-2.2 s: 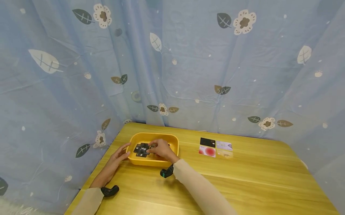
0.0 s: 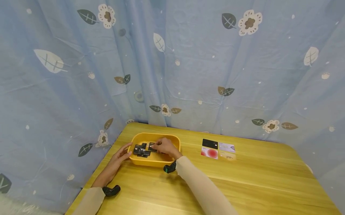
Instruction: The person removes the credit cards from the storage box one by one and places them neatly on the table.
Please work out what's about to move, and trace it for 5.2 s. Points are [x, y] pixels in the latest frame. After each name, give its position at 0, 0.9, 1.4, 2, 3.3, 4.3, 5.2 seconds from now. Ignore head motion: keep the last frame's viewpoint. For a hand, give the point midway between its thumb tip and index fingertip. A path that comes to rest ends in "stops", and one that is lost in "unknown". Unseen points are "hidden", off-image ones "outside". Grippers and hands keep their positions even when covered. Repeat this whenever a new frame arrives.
black VIP card: [154, 146] [154, 147] [154, 147] [156, 147] [169, 141] [189, 144] [203, 154]
right hand: [150, 147] [156, 147] [157, 148] [160, 145] [174, 138] [194, 142] [209, 152]

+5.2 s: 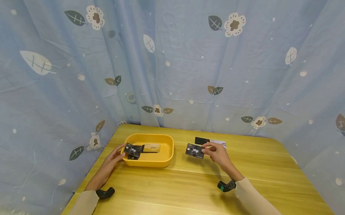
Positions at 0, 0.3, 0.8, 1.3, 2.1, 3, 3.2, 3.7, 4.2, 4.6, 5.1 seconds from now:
black VIP card: [195, 151] [198, 155] [202, 160] stops
right hand: [201, 149] [204, 153] [206, 158] [207, 159] [206, 159] [206, 157] [203, 153] [192, 146] [178, 141] [168, 141] [155, 143]

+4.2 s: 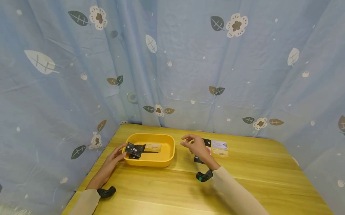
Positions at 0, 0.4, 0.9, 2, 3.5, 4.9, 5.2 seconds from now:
black VIP card: [134, 149] [134, 149] [134, 149] [134, 150] [133, 149] [137, 157] [138, 157]
right hand: [179, 141] [169, 141] [156, 143] [138, 151] [129, 149] [141, 157] [142, 159]

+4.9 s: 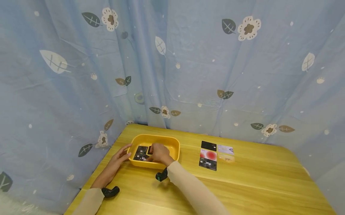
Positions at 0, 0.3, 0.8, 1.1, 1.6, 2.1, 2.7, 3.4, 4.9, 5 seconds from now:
black VIP card: [142, 158] [143, 157] [142, 156] [143, 155] [144, 152] [145, 152] [148, 148] [160, 147] [183, 150] [184, 150]
right hand: [146, 158] [147, 159] [145, 156] [146, 152] [146, 150] [147, 149] [151, 146] [164, 144] [188, 148] [189, 148]

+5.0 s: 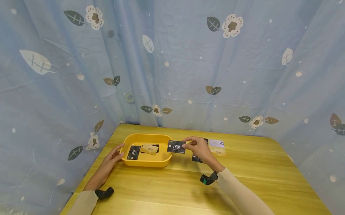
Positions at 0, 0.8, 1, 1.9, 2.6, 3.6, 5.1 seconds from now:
black VIP card: [176, 147] [187, 148] [189, 149] [206, 154] [214, 159] [219, 162] [218, 161]
right hand: [181, 144] [192, 146] [195, 146] [211, 151] [219, 156] [224, 159] [222, 158]

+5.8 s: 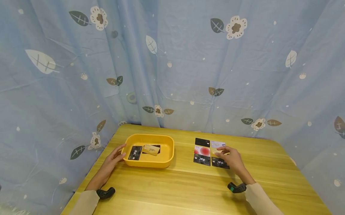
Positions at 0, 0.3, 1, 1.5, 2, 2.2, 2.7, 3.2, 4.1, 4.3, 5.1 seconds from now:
right hand: [216, 152] [211, 150] [198, 144] [190, 142] [183, 143] [180, 143] [171, 142] [161, 144] [151, 148] stops

